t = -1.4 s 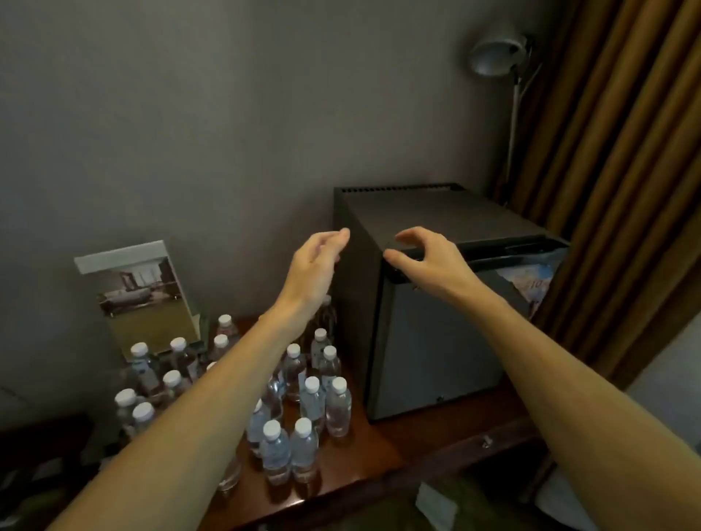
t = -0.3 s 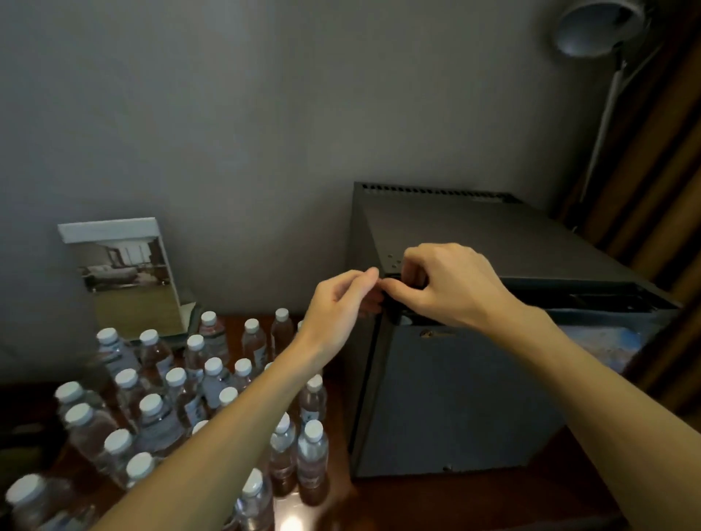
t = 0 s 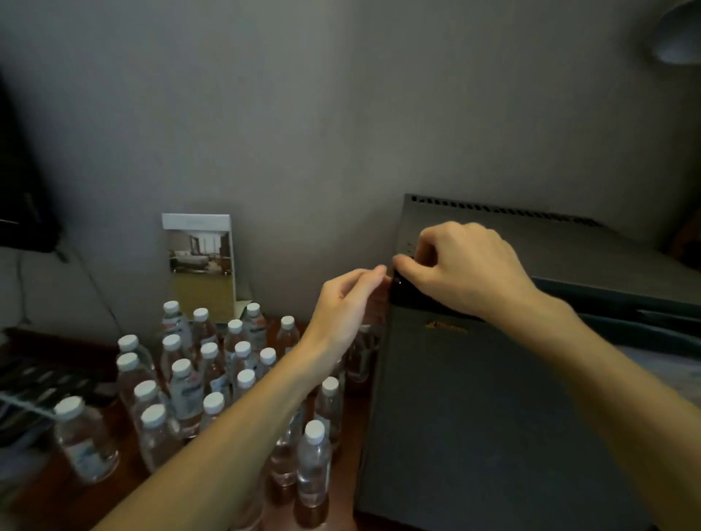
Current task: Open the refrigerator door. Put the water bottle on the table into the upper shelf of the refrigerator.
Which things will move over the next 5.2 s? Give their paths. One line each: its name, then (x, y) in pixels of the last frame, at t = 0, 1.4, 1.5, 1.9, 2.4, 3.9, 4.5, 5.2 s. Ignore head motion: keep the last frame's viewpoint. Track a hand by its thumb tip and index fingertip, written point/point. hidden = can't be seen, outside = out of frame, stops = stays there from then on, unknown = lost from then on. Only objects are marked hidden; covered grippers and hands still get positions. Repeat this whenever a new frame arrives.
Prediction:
mini refrigerator door: (526, 422) (540, 502) (554, 511) (668, 512) outside stops
clear water bottle with white cap: (313, 465) (313, 465) (313, 465) (313, 465) (313, 465) (313, 465) (318, 494) (361, 502)
left hand: (378, 270)/(396, 284) outside unknown

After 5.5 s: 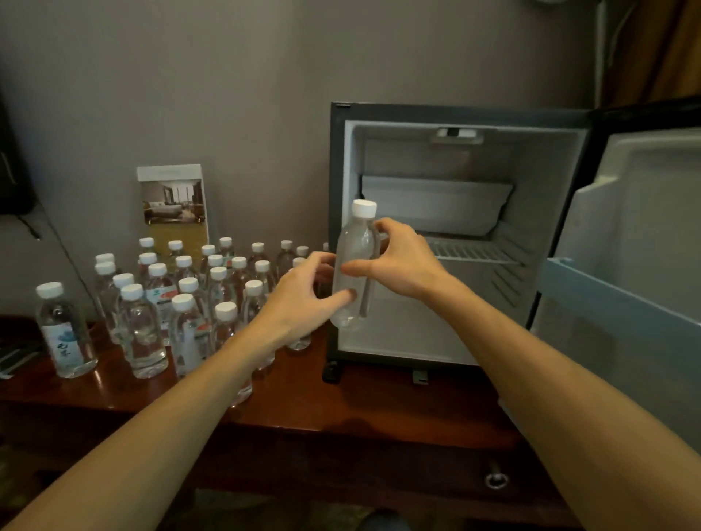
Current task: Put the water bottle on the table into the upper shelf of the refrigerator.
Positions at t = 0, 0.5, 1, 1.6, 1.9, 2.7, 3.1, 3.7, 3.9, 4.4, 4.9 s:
clear water bottle with white cap: (355, 264) (398, 227) (410, 212) (392, 193) (386, 193) (378, 191) stops
clear water bottle with white cap: (231, 353) (231, 353) (231, 353) (231, 353) (231, 353) (231, 353) (231, 353) (231, 353) (231, 353) (231, 353) (245, 350)
left hand: (355, 289)/(343, 260) (422, 240)/(391, 233) (418, 212)/(396, 208) (406, 211)/(383, 196) (388, 218)/(370, 196) (391, 224)/(367, 204) (391, 233)/(377, 218) (353, 221)/(359, 215) (311, 236)/(317, 231) (208, 312)/(208, 304) (221, 343)/(228, 322)
right hand: (338, 266)/(365, 228) (400, 216)/(419, 198) (404, 198)/(419, 204) (392, 203)/(395, 185) (383, 207)/(400, 200) (373, 201)/(379, 203) (373, 205)/(382, 203) (384, 212)/(381, 207) (341, 238)/(342, 239) (223, 346)/(245, 321) (224, 342)/(258, 340)

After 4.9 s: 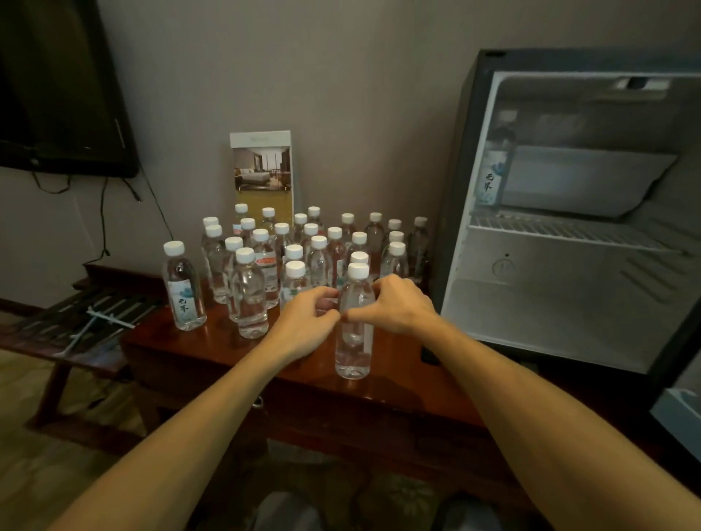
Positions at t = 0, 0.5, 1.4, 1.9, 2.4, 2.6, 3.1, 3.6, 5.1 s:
clear water bottle with white cap: (355, 322) (483, 248) (569, 172) (548, 168) (531, 161) stops
clear water bottle with white cap: (359, 264) (359, 264) (359, 264) (359, 264) (359, 264) (359, 264) (359, 264) (359, 264) (508, 212)
left hand: (335, 314)/(338, 292) (504, 263)/(468, 230) (586, 184)/(555, 161) (560, 184)/(540, 163) (530, 185)/(528, 178) (531, 188)/(525, 180) (465, 224)/(461, 219) (325, 284)/(317, 264) (525, 262)/(494, 231)
right hand: (339, 313)/(370, 313) (464, 226)/(499, 242) (565, 163)/(573, 160) (544, 171)/(551, 157) (524, 172)/(534, 167) (535, 183)/(548, 173) (480, 228)/(479, 219) (362, 299)/(379, 272) (503, 208)/(530, 194)

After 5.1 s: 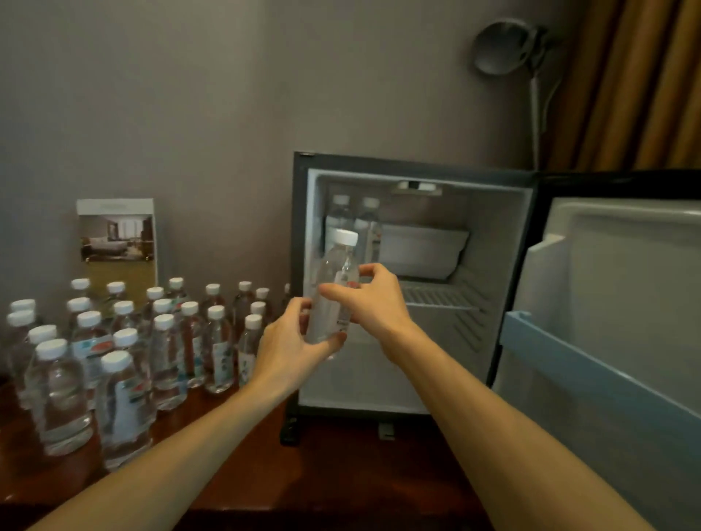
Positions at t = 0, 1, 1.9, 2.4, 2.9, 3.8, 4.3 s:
clear water bottle with white cap: (334, 287) (409, 242) (396, 238) stops
clear water bottle with white cap: (123, 411) (123, 411) (123, 411) (123, 411) (123, 411) (115, 410) (149, 398)
left hand: (347, 334)/(322, 306) (417, 277)/(398, 263) (396, 273)/(385, 276) (370, 269)/(368, 264) (272, 288)/(269, 276) (94, 407)/(87, 380) (162, 416)/(149, 387)
right hand: (318, 287)/(349, 271) (395, 240)/(419, 233) (388, 248)/(405, 253) (387, 275)/(396, 265) (305, 280)/(312, 268) (96, 411)/(135, 372) (120, 389)/(165, 348)

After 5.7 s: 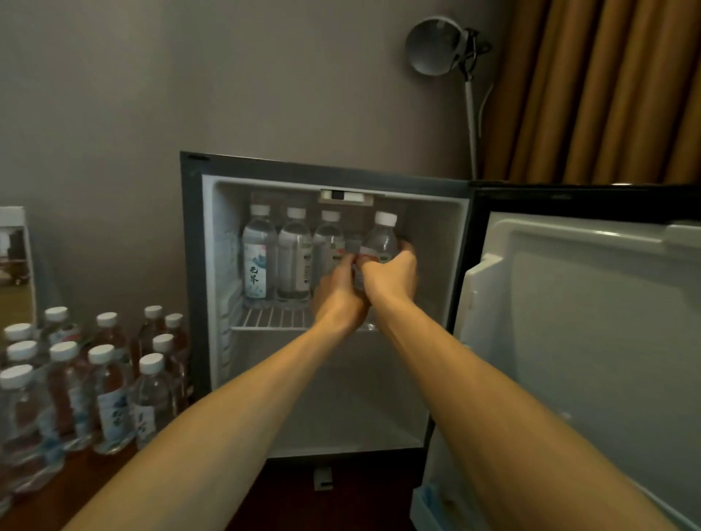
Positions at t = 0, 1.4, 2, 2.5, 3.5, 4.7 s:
clear water bottle with white cap: (378, 258) (359, 251) stops
clear water bottle with white cap: (26, 429) (26, 429) (26, 429) outside outside (93, 370)
left hand: (369, 272)/(370, 261) (343, 294)/(342, 287) (186, 337)/(188, 322) outside outside (170, 365)/(140, 330)
right hand: (361, 256)/(392, 237) (353, 271)/(373, 268) (204, 288)/(217, 272) outside outside (114, 329)/(161, 314)

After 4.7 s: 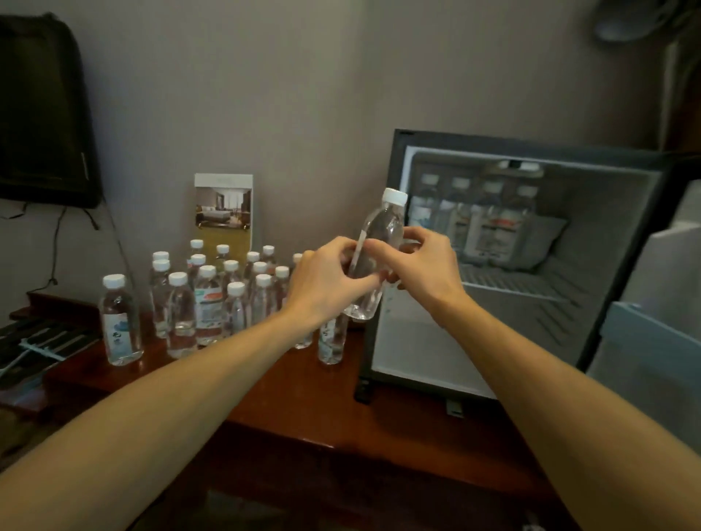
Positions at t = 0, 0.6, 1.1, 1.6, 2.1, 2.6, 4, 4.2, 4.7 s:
clear water bottle with white cap: (375, 255) (512, 247) (543, 232) (554, 230) (549, 232) (546, 233) (546, 233) (546, 233) hidden
left hand: (391, 272)/(367, 250) (525, 255)/(504, 258) (541, 249)/(537, 249) (526, 239)/(527, 240) (523, 251)/(524, 248) (521, 269)/(527, 276) (323, 275)/(323, 267) (292, 294)/(288, 283) (313, 341)/(306, 323)
right hand: (365, 242)/(383, 240) (505, 220)/(534, 226) (532, 217)/(559, 215) (554, 244)/(562, 246) (539, 252)/(551, 257) (535, 262)/(539, 264) (346, 280)/(344, 276) (326, 301)/(340, 289) (317, 317)/(343, 309)

